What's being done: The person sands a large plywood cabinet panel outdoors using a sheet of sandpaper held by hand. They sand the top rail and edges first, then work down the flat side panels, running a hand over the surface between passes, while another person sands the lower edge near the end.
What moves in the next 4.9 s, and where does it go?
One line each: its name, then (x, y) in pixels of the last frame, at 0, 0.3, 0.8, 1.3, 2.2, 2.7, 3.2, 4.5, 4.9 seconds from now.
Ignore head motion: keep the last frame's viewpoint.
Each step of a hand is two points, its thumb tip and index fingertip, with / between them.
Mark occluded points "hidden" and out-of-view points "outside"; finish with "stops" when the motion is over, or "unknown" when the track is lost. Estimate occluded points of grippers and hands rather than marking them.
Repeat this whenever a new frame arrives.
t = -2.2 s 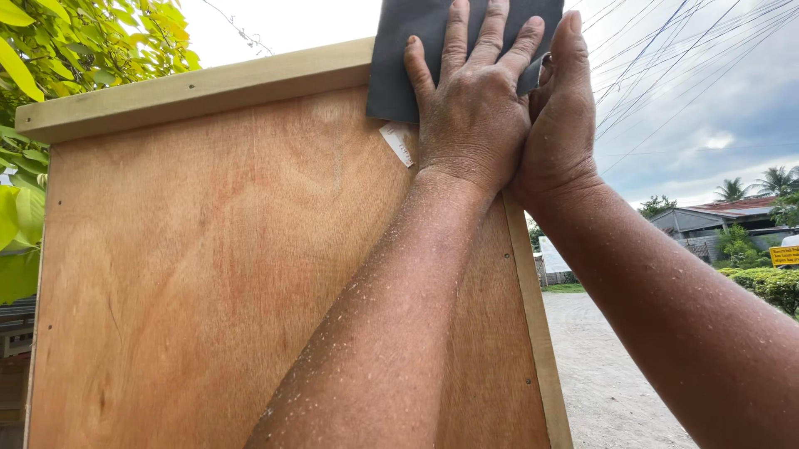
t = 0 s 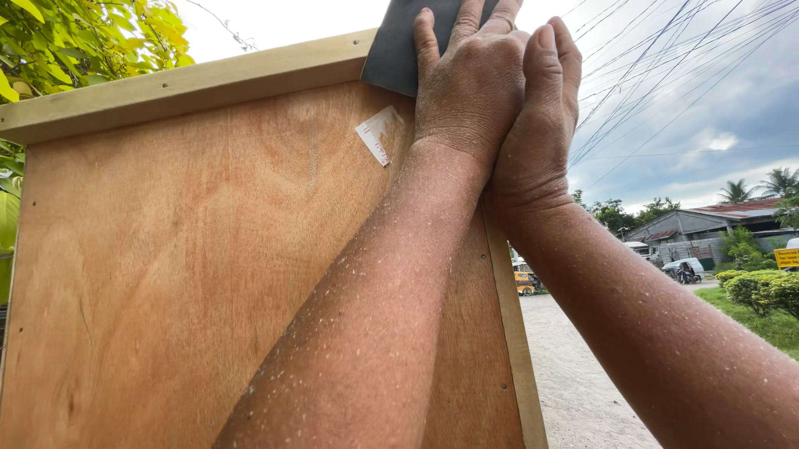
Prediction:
dark gray sandpaper sheet: (437, 44) (440, 42) (444, 36) (447, 29) (448, 35) (440, 51) (433, 182) (449, 239) (466, 327)
left hand: (554, 4)/(545, 11) (542, 34)/(531, 46) (537, 55)/(530, 41) (523, 68)/(521, 48) (501, 45)/(515, 51) (500, 71)/(522, 55) (478, 224)/(491, 184) (510, 275)/(525, 234) (516, 373)/(539, 321)
right hand: (554, 46)/(548, 16) (548, 47)/(555, 21) (528, 50)/(545, 11) (528, 51)/(526, 9) (565, 89)/outside (594, 73)/outside (611, 77)/(596, 16) (573, 58)/(534, 38) (559, 77)/(515, 69)

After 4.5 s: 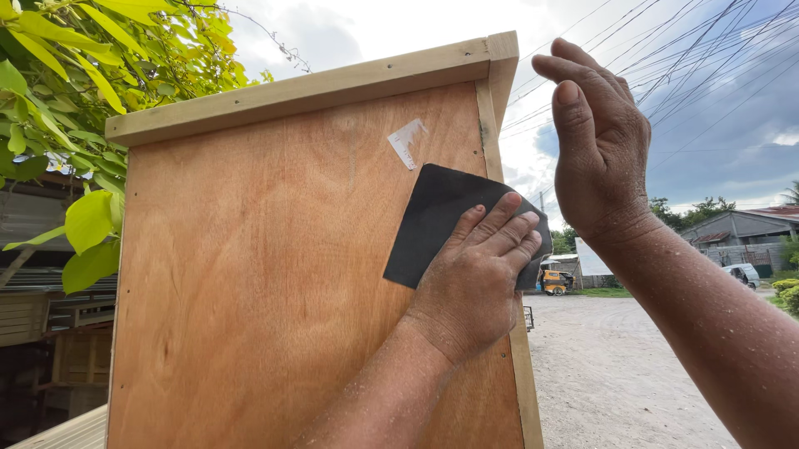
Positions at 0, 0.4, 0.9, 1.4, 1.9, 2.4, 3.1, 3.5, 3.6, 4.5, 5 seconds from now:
dark gray sandpaper sheet: (464, 232) (476, 308) (484, 350) (479, 334) (478, 334) (465, 320) (465, 341) (483, 448) (481, 404) outside (493, 445)
left hand: (516, 265)/(532, 230) (517, 348)/(541, 306) (550, 379)/(561, 335) (526, 369)/(543, 329) (543, 391)/(548, 336) (513, 360)/(521, 303) (523, 378)/(533, 316) outside/(546, 400) (526, 442)/(548, 378) outside outside/(571, 444)
right hand: (565, 87)/(540, 65) (552, 103)/(522, 91) (555, 106)/(522, 102) (545, 125)/(509, 118) (528, 160)/(503, 150) (513, 171)/(497, 163) (497, 243)/(482, 236) (531, 264)/(507, 254) (540, 273)/(515, 262) (561, 265)/(522, 253) (571, 266)/(535, 253)

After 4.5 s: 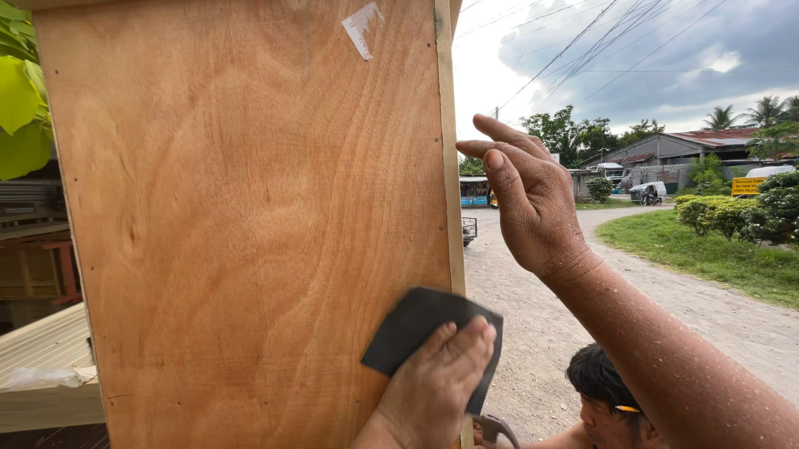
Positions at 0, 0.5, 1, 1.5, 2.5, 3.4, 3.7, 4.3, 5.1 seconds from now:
dark gray sandpaper sheet: (434, 348) (429, 300) (424, 203) (423, 130) (412, 213) (343, 211) (292, 54) (284, 174) (209, 95)
left hand: (479, 367)/(496, 331) (474, 329)/(486, 296) (467, 220)/(479, 178) (460, 143)/(475, 105) (448, 239)/(463, 185) (392, 233)/(398, 170) (361, 70)/(359, 13) (350, 183)/(345, 128) (267, 93)/(248, 44)
right hand: (490, 150)/(462, 144) (498, 152)/(473, 146) (504, 140)/(481, 135) (544, 121)/(516, 116) (509, 118)/(483, 113) (386, 76)/(387, 29) (378, 102)/(380, 53) (374, 102)/(363, 80) (357, 121)/(350, 102)

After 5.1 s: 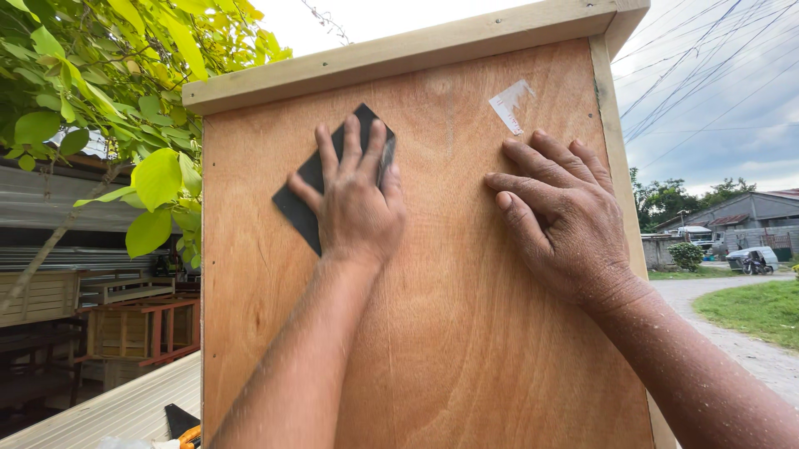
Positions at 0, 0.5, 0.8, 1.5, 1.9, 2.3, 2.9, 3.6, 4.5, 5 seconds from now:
dark gray sandpaper sheet: (337, 178) (322, 270) (293, 186) (270, 160) (312, 251) (325, 247) (315, 153) (235, 192) (235, 176) (230, 164)
left hand: (392, 173)/(378, 129) (378, 267)/(365, 222) (348, 189)/(337, 144) (324, 159)/(318, 117) (362, 272)/(369, 225) (386, 255)/(381, 201) (364, 149)/(363, 111) (282, 177)/(270, 138) (262, 159)/(222, 137) (242, 149)/(221, 138)
right hand: (505, 198)/(491, 179) (467, 206)/(458, 189) (420, 191)/(414, 176) (382, 191)/(394, 143) (385, 174)/(394, 127) (396, 174)/(406, 133) (386, 181)/(390, 149) (305, 170)/(311, 143) (306, 174)/(313, 160) (301, 176)/(309, 163)

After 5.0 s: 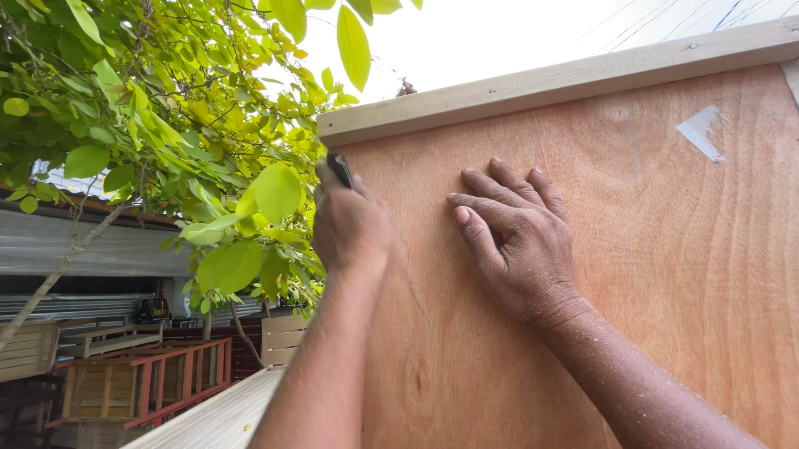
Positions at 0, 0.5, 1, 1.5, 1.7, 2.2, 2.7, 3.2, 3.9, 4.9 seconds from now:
dark gray sandpaper sheet: (338, 200) (349, 314) (344, 270) (351, 352) (347, 311) (335, 221) (348, 318) outside outside outside
left hand: (358, 183)/(326, 172) (373, 298)/(327, 263) (363, 247)/(322, 225) (374, 330)/(329, 298) (376, 296)/(328, 263) (375, 188)/(322, 163) (376, 289)/(331, 258) outside/(334, 416) (382, 440)/(336, 395) outside/(335, 422)
right hand: (461, 210)/(451, 197) (458, 215)/(449, 201) (457, 228)/(446, 215) (445, 245)/(434, 230) (445, 249)/(435, 233) (446, 248)/(435, 234) (446, 263)/(433, 250) (432, 337)/(416, 316) stops

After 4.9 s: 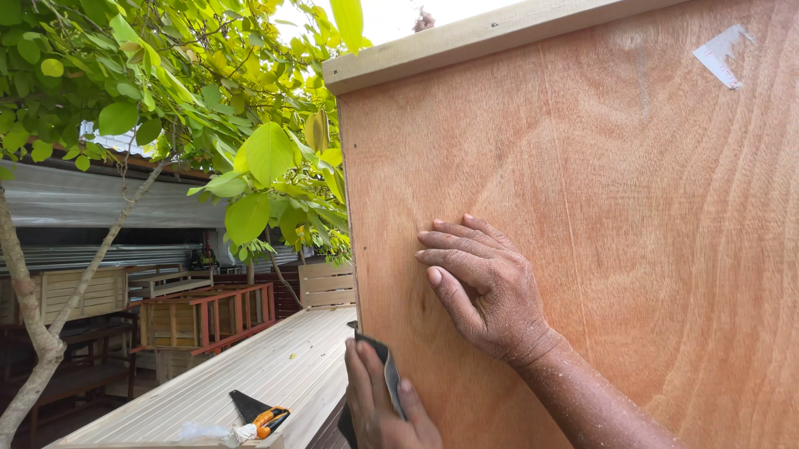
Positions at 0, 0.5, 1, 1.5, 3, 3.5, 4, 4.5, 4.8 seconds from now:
dark gray sandpaper sheet: (372, 387) (371, 341) (371, 347) (381, 448) (468, 363) (534, 336) (587, 309) (749, 416) outside
left hand: (400, 374)/(357, 342) (398, 318)/(358, 290) (391, 321)/(351, 283) (409, 411)/(362, 357) (543, 388)/(531, 322) (608, 389)/(621, 325) (671, 356)/(697, 297) outside outside
right hand: (434, 270)/(423, 256) (437, 268)/(425, 257) (441, 265)/(430, 255) (440, 261)/(431, 252) (567, 243)/(531, 223) (669, 242)/(620, 223) (782, 225)/(712, 210) outside/(755, 199) outside/(747, 206)

